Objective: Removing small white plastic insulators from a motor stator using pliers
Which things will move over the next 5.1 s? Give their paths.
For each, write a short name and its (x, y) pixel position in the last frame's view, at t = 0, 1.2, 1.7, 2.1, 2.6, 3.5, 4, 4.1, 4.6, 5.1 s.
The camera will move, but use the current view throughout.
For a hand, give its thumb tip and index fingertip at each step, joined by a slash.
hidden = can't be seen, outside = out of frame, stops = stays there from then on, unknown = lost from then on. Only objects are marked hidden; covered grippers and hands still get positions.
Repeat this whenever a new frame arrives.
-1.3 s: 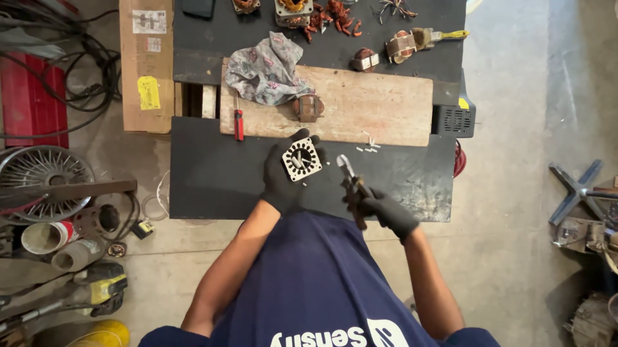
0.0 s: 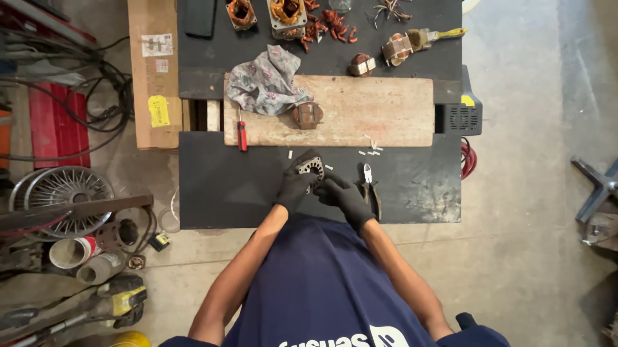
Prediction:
square slotted metal motor stator: (310, 170) (316, 177) (319, 177) (317, 178) (325, 174) (268, 187) (225, 185) stops
dark-handled cutting pliers: (370, 187) (370, 187) (370, 187) (370, 187) (370, 187) (370, 187) (370, 187) (370, 187) (370, 187) (400, 180)
left hand: (319, 171)/(316, 151) (326, 178)/(319, 173) (328, 183)/(323, 176) (317, 176)/(315, 174) (319, 169)/(315, 164) (279, 185)/(273, 186) (240, 182)/(230, 174) (262, 194)/(253, 187) (306, 162)/(285, 152) (327, 194)/(314, 166)
right hand: (320, 179)/(321, 173) (319, 183)/(325, 176) (328, 179)/(333, 175) (322, 179)/(326, 175) (332, 176)/(335, 172) (329, 180)/(329, 178) (343, 201)/(347, 202) (344, 206)/(348, 208) (363, 209)/(366, 204) (395, 183)/(404, 180)

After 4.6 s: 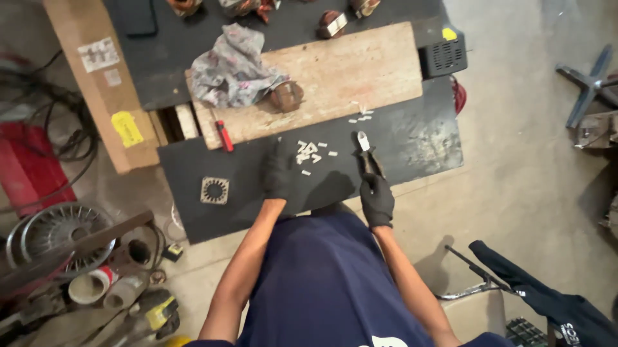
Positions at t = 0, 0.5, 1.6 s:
dark-handled cutting pliers: (367, 154) (395, 142) (413, 136)
left hand: (296, 148)/(271, 143) (325, 175)/(305, 150) (351, 149)/(360, 129)
right hand: (365, 181)/(367, 175) (391, 145)/(399, 140) (371, 134)/(365, 124)

